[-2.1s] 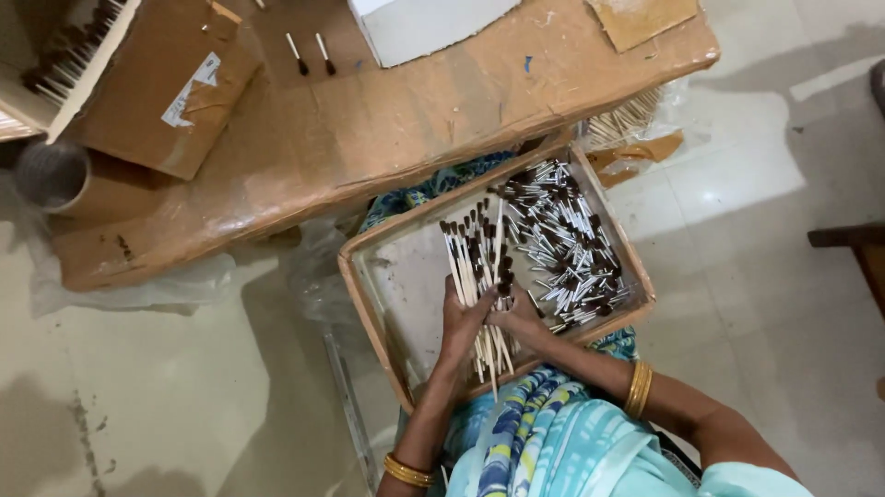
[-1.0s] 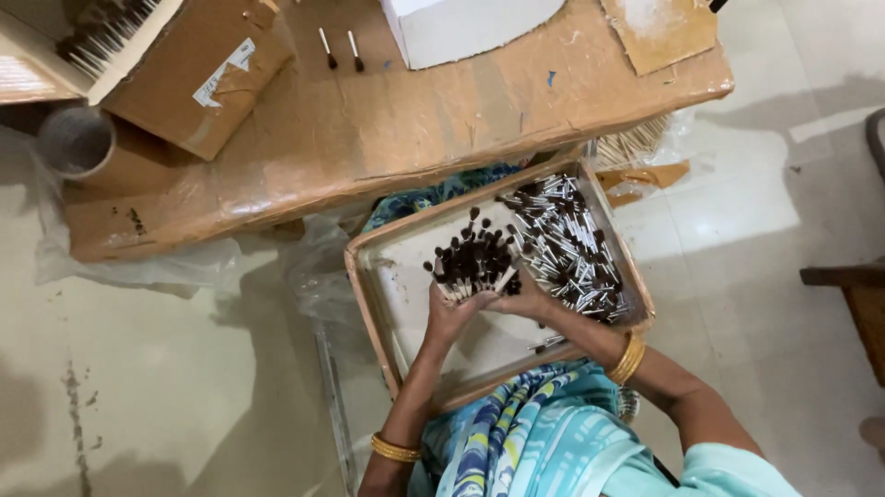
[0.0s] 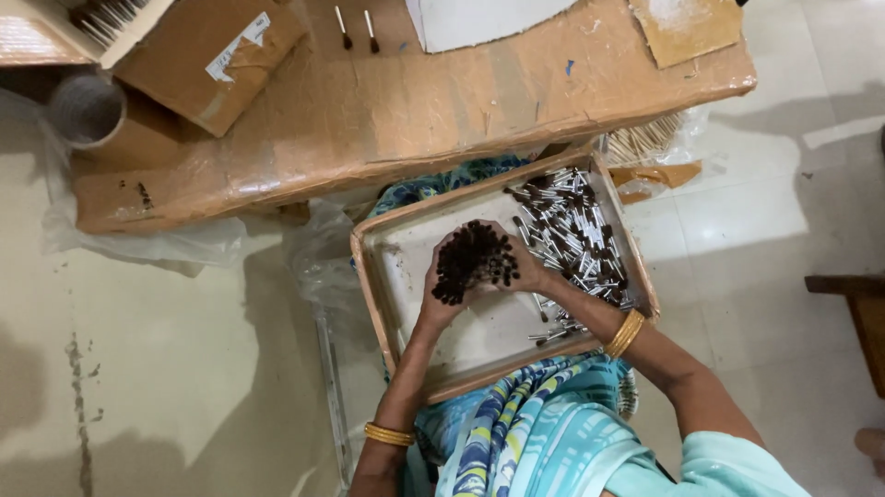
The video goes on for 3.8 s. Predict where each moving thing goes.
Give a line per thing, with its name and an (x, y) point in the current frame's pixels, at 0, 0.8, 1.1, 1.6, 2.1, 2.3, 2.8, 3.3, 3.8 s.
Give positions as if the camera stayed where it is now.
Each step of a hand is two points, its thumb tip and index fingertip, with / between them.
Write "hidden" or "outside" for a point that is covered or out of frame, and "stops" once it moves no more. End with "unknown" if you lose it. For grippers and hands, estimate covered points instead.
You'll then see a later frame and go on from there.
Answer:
bundle of paintbrushes: (473, 260) (466, 252) (468, 254) outside outside outside outside outside (213, 1)
left hand: (488, 283)/(460, 233) (472, 271)/(467, 256) (482, 273)/(470, 251) (303, 15)/outside outside outside (214, 18)/(174, 21) (200, 9)/outside (205, 35)/(182, 28)
right hand: (478, 285)/(472, 229) (485, 263)/(483, 255) (482, 273)/(481, 259) (312, 42)/outside outside outside (255, 39)/(261, 29) outside outside

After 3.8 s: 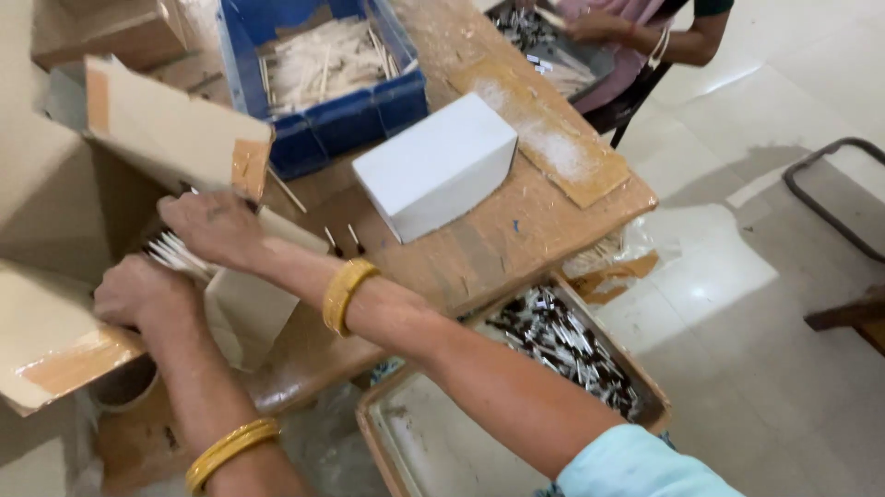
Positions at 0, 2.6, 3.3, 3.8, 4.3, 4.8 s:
bundle of paintbrushes: (177, 251) (133, 251) stops
blue plastic bin: (322, 76) (279, 54) (294, 52) (278, 51) (286, 64) (279, 46)
left hand: (174, 283)/(152, 285) (326, 118)/(305, 82) (323, 126)/(322, 121) (318, 133)/(318, 126) (327, 152)/(326, 143) (326, 134)/(325, 144)

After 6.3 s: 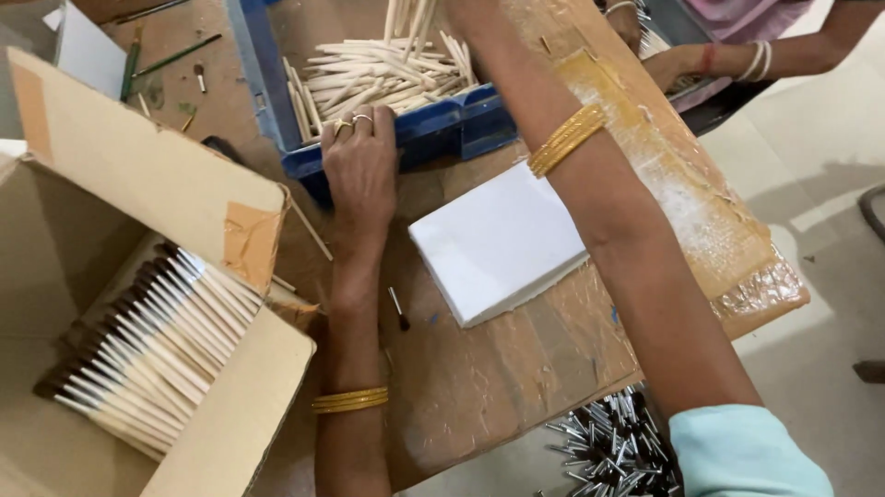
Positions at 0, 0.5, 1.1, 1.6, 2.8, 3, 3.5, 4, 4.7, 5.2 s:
blue plastic bin: (380, 76) (361, 56) (396, 142) (396, 142) (396, 142) hidden hidden hidden hidden hidden
bundle of wooden sticks: (458, 4) (615, 72) (620, 233) (593, 254) (647, 239) (638, 262) (546, 458) outside outside (569, 475)
left hand: (383, 127)/(381, 120) (411, 123)/(371, 97) (642, 309)/(589, 225) (562, 357)/(561, 331) (655, 473)/(657, 446) (617, 486)/(604, 442) (561, 464)/(549, 434) outside outside/(589, 473) (597, 483)/(578, 448)

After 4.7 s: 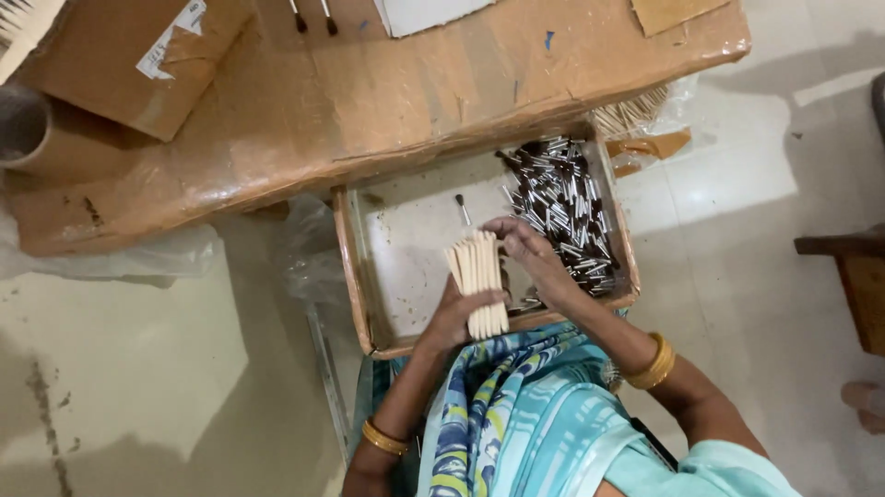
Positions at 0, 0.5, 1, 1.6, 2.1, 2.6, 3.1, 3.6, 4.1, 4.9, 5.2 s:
bundle of wooden sticks: (478, 283) (478, 260) (467, 259) (467, 256) (469, 254) (472, 255) (468, 253) (478, 268) (469, 265) (470, 267) (476, 261)
left hand: (502, 297)/(497, 263) (500, 266)/(494, 243) (483, 264)/(478, 249) (482, 260)/(475, 242) (488, 263)/(481, 239) (491, 259)/(484, 237) (484, 259)/(477, 240) (497, 275)/(489, 249) (485, 269)/(472, 246) (481, 267)/(474, 248) (490, 269)/(481, 247)
right hand: (504, 242)/(489, 232) (507, 256)/(508, 231) (514, 289)/(493, 279) (506, 282)/(486, 273) (520, 241)/(515, 242) (513, 240)/(508, 242) (510, 282)/(486, 272) (505, 254)/(501, 245) (500, 284)/(496, 281) (509, 287)/(488, 277) (509, 248)/(506, 258)

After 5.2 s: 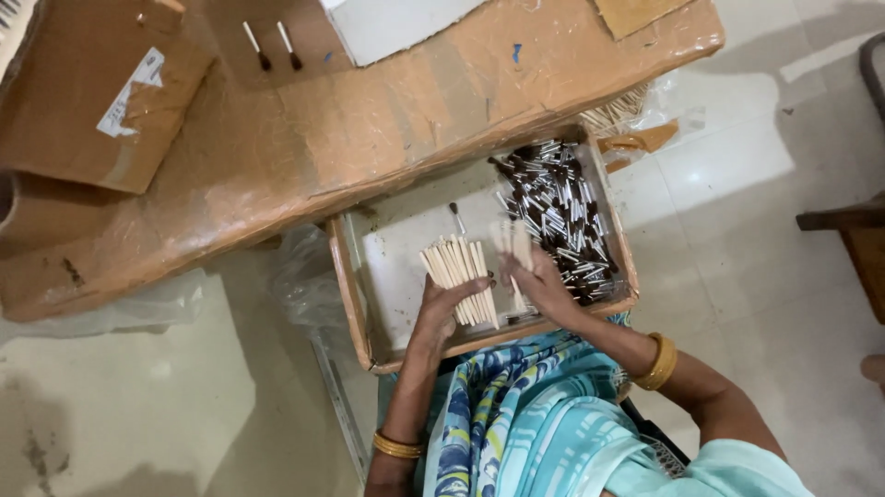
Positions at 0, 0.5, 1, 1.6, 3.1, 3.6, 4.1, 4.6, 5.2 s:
bundle of wooden sticks: (470, 276) (485, 283) (468, 274) (469, 271) (483, 275) (476, 294) (477, 278) (485, 282) (481, 264)
left hand: (485, 284)/(474, 261) (489, 292)/(488, 273) (474, 284)/(468, 267) (477, 281)/(469, 258) (483, 285)/(481, 272) (481, 285)/(482, 274) (484, 269)/(480, 260) (483, 278)/(485, 263) (467, 288)/(466, 278)
right hand: (502, 262)/(500, 271) (523, 248)/(514, 258) (512, 268)/(509, 267) (519, 267)/(516, 261) (519, 260)/(515, 256) (508, 312)/(486, 297) (513, 294)/(490, 284) (517, 295)/(502, 291) (520, 221)/(529, 207)

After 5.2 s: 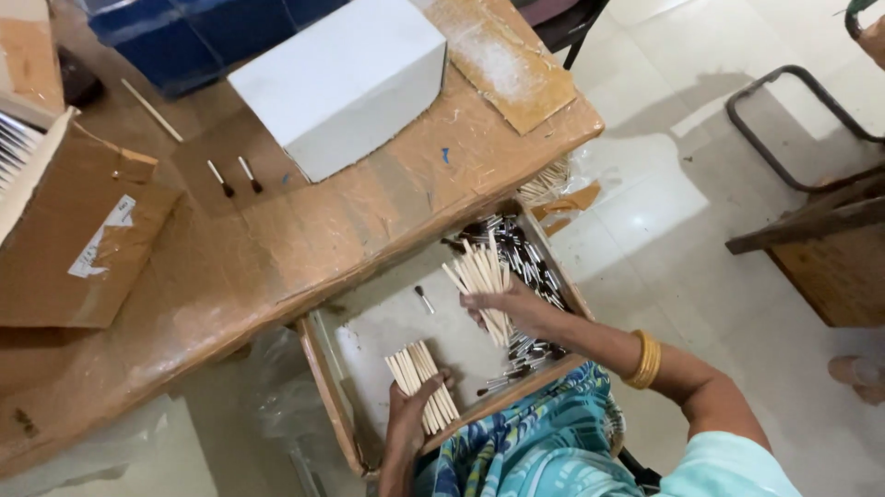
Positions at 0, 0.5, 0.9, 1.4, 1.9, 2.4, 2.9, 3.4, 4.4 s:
bundle of wooden sticks: (445, 353) (442, 367) (444, 364) (449, 371) (445, 395) (451, 372) (449, 391) (450, 395) (459, 383)
left hand: (437, 379)/(435, 368) (438, 373)/(433, 356) (450, 374)/(442, 356) (450, 378)/(447, 359) (443, 379)/(446, 364) (454, 379)/(451, 361) (445, 393)/(445, 366) (445, 392)/(449, 370) (452, 382)/(457, 364)
right hand: (470, 307)/(476, 291) (466, 357)/(486, 337) (453, 358)/(456, 345) (466, 340)/(465, 331) (471, 390)/(455, 386) (465, 358)/(462, 350) (480, 394)/(463, 381) (481, 387)/(461, 384) (478, 381)/(451, 379)

